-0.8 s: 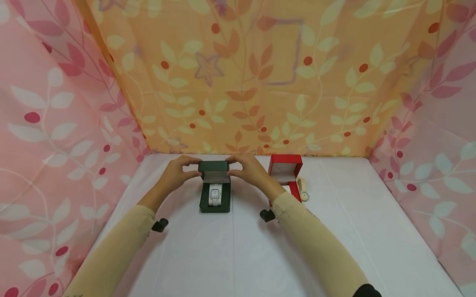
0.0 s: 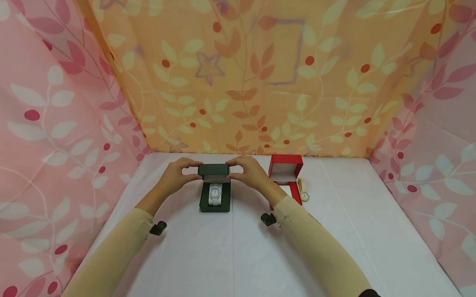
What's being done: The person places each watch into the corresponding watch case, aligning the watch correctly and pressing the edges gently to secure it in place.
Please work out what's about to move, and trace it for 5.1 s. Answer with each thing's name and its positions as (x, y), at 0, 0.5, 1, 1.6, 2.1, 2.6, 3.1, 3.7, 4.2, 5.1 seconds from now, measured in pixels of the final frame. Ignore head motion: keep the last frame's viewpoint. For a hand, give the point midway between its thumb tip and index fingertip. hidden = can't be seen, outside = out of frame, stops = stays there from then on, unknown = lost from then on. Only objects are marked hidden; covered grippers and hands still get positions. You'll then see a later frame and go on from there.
left hand: (200, 171) (200, 174) (199, 178) (200, 180) (199, 184) (199, 188) (199, 191) stops
right hand: (225, 170) (225, 174) (225, 177) (225, 181) (225, 184) (225, 188) (225, 191) (225, 193) (225, 194) (226, 190)

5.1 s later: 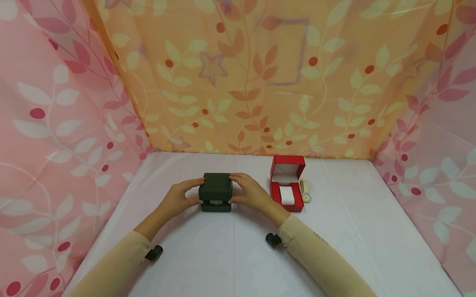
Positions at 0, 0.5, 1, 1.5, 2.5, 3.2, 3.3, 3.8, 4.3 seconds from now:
left hand: (202, 193) (202, 192) (202, 193) (203, 194) (204, 195) (203, 193) (202, 192) (208, 189) (229, 188)
right hand: (227, 190) (228, 190) (227, 191) (227, 192) (228, 194) (229, 196) (229, 196) (236, 197) (252, 196)

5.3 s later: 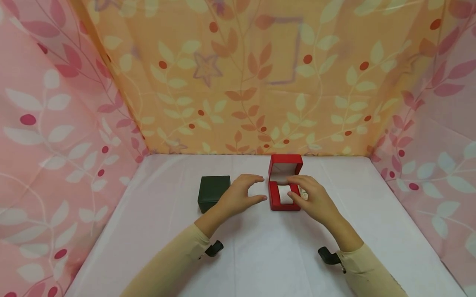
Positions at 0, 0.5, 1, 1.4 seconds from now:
left hand: (265, 190) (275, 191) (282, 192) (282, 193)
right hand: (288, 189) (303, 184) (310, 182) (313, 184)

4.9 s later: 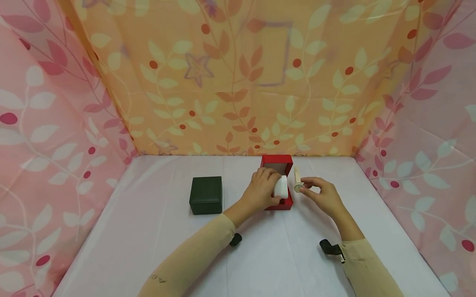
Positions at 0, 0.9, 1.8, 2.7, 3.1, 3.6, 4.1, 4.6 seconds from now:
white watch cushion: (280, 186) (261, 188) (256, 192) (253, 188) (252, 187) stops
cream-strapped gold watch: (298, 185) (287, 187) (267, 188) (261, 184) (260, 182) stops
left hand: (280, 189) (260, 189) (255, 193) (251, 189) (250, 188) (250, 186) (249, 187) (246, 188)
right hand: (300, 186) (290, 188) (269, 189) (265, 186) (264, 189) (260, 194) stops

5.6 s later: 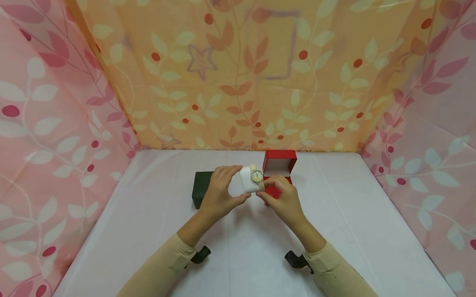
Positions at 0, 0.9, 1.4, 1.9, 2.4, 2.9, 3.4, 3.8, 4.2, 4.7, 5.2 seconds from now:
cream-strapped gold watch: (257, 176) (256, 179) (258, 183) stops

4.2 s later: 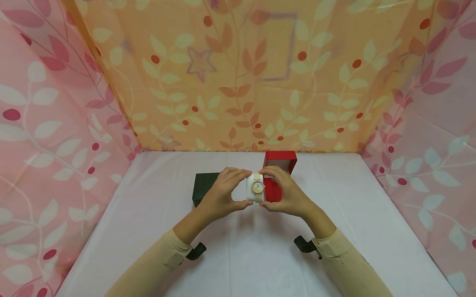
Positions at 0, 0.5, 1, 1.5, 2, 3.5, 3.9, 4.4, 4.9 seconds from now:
white watch cushion: (255, 187) (256, 187) (256, 187) (255, 185) (254, 185) (255, 184) (257, 184) (263, 182) (273, 182)
cream-strapped gold watch: (257, 187) (256, 186) (256, 186) (254, 184) (254, 184) (254, 184) (256, 185) (263, 183) (273, 182)
left hand: (251, 189) (251, 189) (252, 189) (250, 188) (249, 187) (250, 186) (253, 186) (259, 185) (268, 183)
right hand: (260, 190) (258, 189) (258, 189) (258, 187) (256, 188) (260, 184) (262, 184) (269, 183) (278, 182)

